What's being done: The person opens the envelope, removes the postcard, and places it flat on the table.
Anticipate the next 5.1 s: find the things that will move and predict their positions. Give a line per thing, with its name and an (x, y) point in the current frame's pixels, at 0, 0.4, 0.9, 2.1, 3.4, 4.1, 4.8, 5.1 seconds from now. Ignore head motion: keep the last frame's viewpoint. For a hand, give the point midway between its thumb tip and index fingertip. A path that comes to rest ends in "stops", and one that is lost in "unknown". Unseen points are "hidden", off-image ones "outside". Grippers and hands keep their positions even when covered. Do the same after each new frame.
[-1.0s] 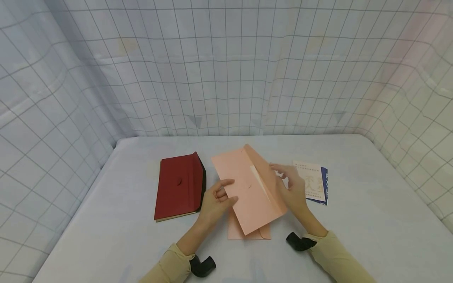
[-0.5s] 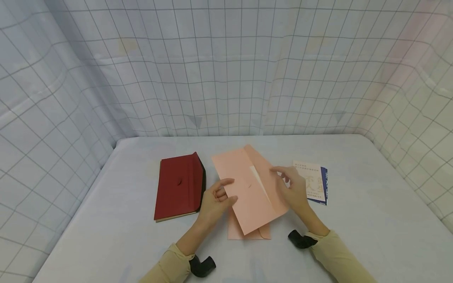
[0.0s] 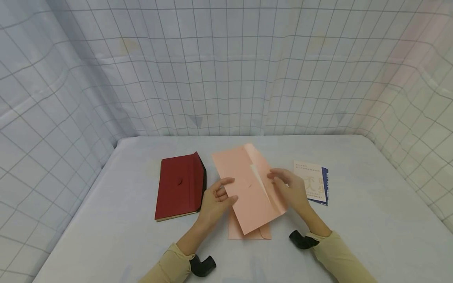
white postcard with red Chinese characters: (257, 176) (257, 176) (259, 179) (265, 192) (267, 194) (266, 192) stops
right hand: (264, 174) (259, 177) (255, 180) (253, 182) (258, 179) (260, 178) (263, 176) (265, 175)

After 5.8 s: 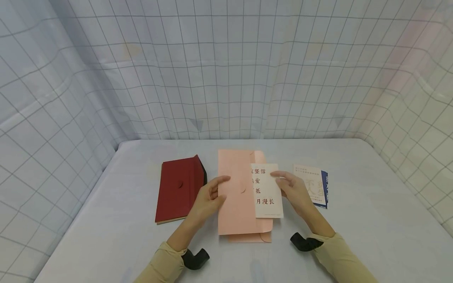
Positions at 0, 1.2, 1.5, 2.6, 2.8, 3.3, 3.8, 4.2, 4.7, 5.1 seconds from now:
pink envelope: (239, 192) (237, 191) (236, 191) (235, 190) (234, 189) (233, 188) (231, 187) (230, 186) (229, 185) (226, 183)
white postcard with red Chinese characters: (266, 191) (267, 189) (267, 189) (268, 186) (269, 186) (270, 185) (272, 184) (273, 184) (276, 182) (278, 181)
left hand: (221, 187) (218, 186) (218, 186) (215, 184) (213, 183) (211, 182) (209, 181) (208, 180) (205, 178) (203, 177)
right hand: (266, 177) (269, 175) (269, 175) (271, 172) (272, 172) (274, 172) (275, 171) (277, 171) (280, 169) (282, 168)

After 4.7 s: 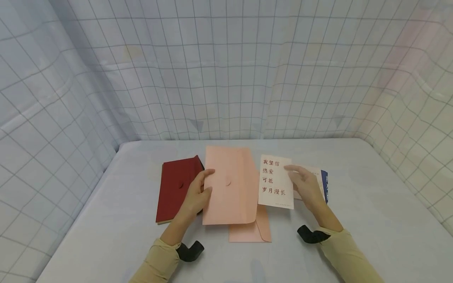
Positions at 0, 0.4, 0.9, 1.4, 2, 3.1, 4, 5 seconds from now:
pink envelope: (229, 186) (227, 184) (224, 182) (219, 179) (212, 176) (202, 172) (194, 170) (188, 168)
white postcard with red Chinese characters: (276, 182) (278, 181) (279, 180) (282, 179) (287, 177) (292, 175) (295, 174) (299, 174)
left hand: (206, 179) (203, 178) (200, 176) (195, 173) (188, 171) (177, 167) (169, 165) (163, 165)
right hand: (280, 169) (282, 168) (283, 168) (287, 167) (291, 165) (297, 164) (298, 163) (303, 163)

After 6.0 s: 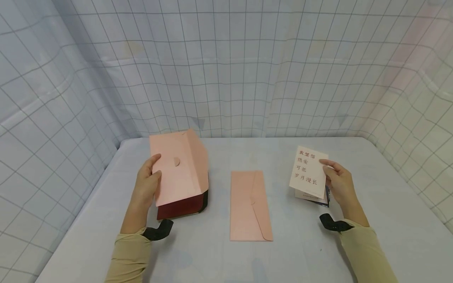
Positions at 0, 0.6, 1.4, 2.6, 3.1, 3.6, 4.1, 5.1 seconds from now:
pink envelope: (178, 166) (175, 168) (171, 172) (174, 181) (175, 183) stops
white postcard with red Chinese characters: (309, 172) (313, 172) (316, 173) (316, 178) (316, 180) (314, 182) stops
left hand: (152, 162) (150, 163) (146, 166) (149, 175) stops
right hand: (313, 162) (318, 161) (320, 164) (318, 167) (317, 169) (315, 171) (319, 173) (326, 173)

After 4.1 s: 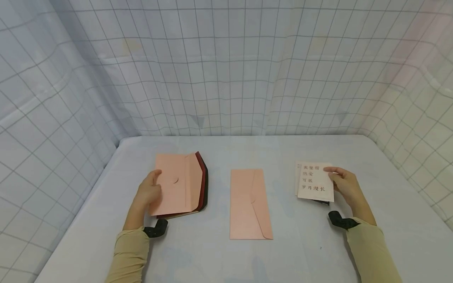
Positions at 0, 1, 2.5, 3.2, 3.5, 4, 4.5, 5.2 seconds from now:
left hand: (152, 178) (151, 176) (164, 167) (179, 167) (184, 169) (189, 170) (194, 172) (204, 176)
right hand: (319, 171) (326, 172) (321, 170) (310, 169) (307, 170) (304, 170) (302, 170) (300, 170)

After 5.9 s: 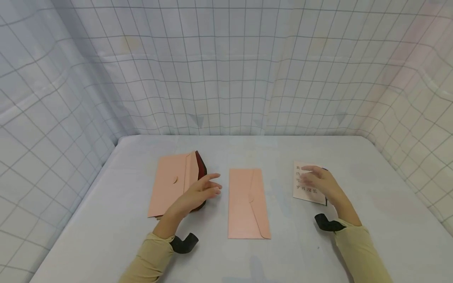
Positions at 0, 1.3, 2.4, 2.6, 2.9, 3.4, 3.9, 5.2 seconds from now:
left hand: (212, 183) (219, 192) (220, 191) (220, 191) (220, 190) (221, 191) (222, 192) (228, 190)
right hand: (296, 171) (284, 176) (267, 184) (266, 185) (265, 184) (258, 186) (255, 190) (249, 187)

